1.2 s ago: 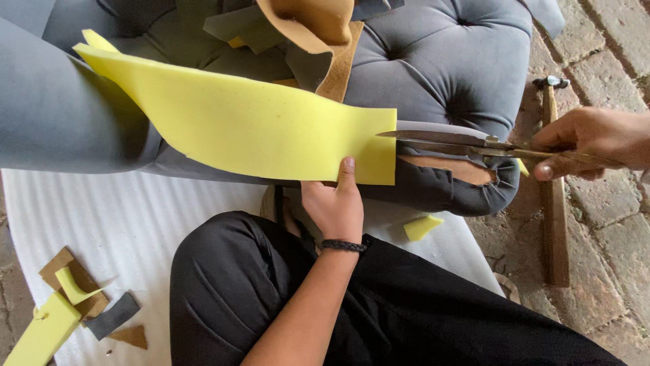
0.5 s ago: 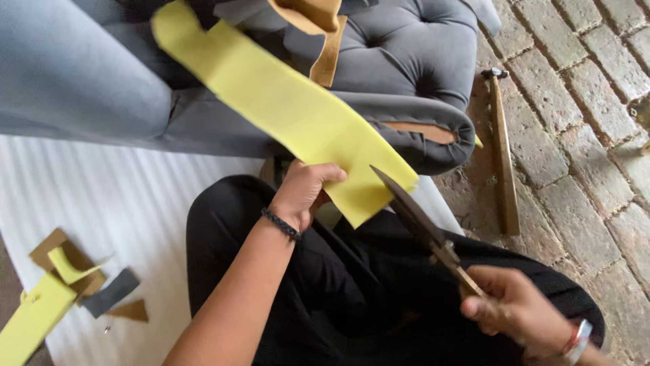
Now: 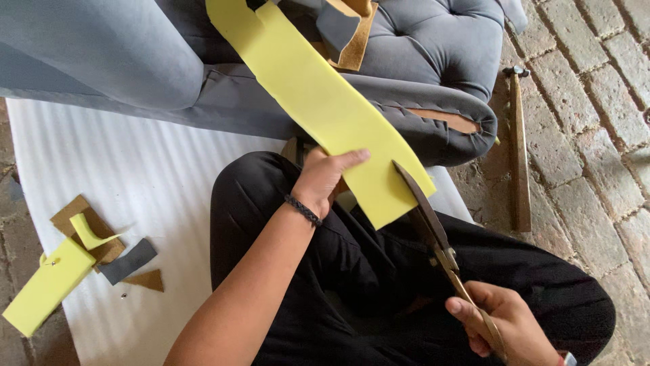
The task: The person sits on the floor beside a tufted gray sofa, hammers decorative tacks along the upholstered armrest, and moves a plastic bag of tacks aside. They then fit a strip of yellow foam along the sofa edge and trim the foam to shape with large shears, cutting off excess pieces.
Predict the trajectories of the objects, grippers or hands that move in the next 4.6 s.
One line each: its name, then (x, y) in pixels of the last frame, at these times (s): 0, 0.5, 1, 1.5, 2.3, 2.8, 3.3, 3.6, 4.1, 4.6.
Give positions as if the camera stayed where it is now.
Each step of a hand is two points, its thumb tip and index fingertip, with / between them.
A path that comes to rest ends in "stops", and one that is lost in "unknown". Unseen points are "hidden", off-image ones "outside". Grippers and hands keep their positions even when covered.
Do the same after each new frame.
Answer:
yellow foam strip with rounded end: (310, 97) outside (417, 62) (420, 89) (409, 120) (401, 143) (398, 144) (395, 154) (387, 166) (382, 149)
large metal shears: (445, 256) (440, 239) (404, 215) (412, 220) (417, 214) (415, 210) (416, 203) (419, 184) (415, 180) (412, 178)
narrow yellow foam strip: hidden hidden hidden hidden hidden hidden hidden (428, 162) (431, 162) (433, 149)
left hand: (366, 152)/(366, 145) (446, 72)/(451, 35) (398, 127)/(393, 122) (406, 139)/(401, 129) (404, 182)/(396, 172) (405, 130)/(400, 130) (399, 142)/(404, 143) (402, 150)/(405, 151) (390, 91)/(388, 91) (394, 70)/(394, 73)
right hand: (450, 302)/(463, 319) (418, 291)/(425, 299) (391, 254)/(391, 269) (393, 256)/(394, 276) (403, 240)/(400, 262) (401, 242)/(389, 251) (406, 228)/(390, 246) (409, 208)/(400, 229) (401, 212)/(391, 227) (398, 210)/(396, 229)

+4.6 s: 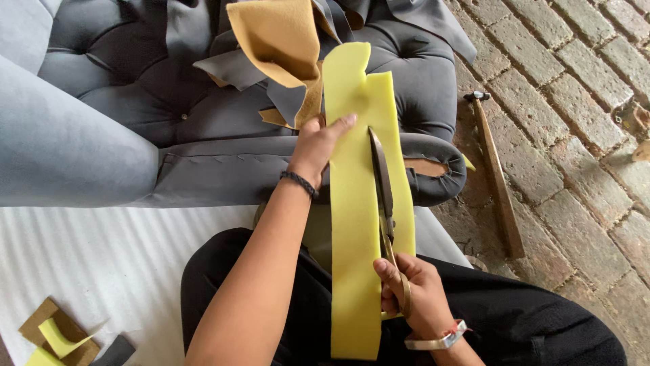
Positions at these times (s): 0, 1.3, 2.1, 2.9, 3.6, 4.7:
yellow foam strip with rounded end: (353, 198) (360, 200) (359, 201) (364, 190) (367, 218) (356, 226)
large metal shears: (389, 224) (392, 208) (491, 150) (499, 130) (414, 179) (453, 163)
narrow yellow foam strip: (403, 193) (397, 182) (408, 211) stops
left hand: (350, 121)/(352, 121) (375, 155)/(379, 139) (353, 124)/(353, 116) (352, 135)/(367, 122) (381, 94)/(381, 81) (325, 100)/(330, 84)
right hand: (380, 261)/(382, 280) (378, 245)/(372, 259) (469, 164)/(490, 180) (475, 172)/(471, 173) (394, 232)/(413, 225) (427, 196)/(443, 199)

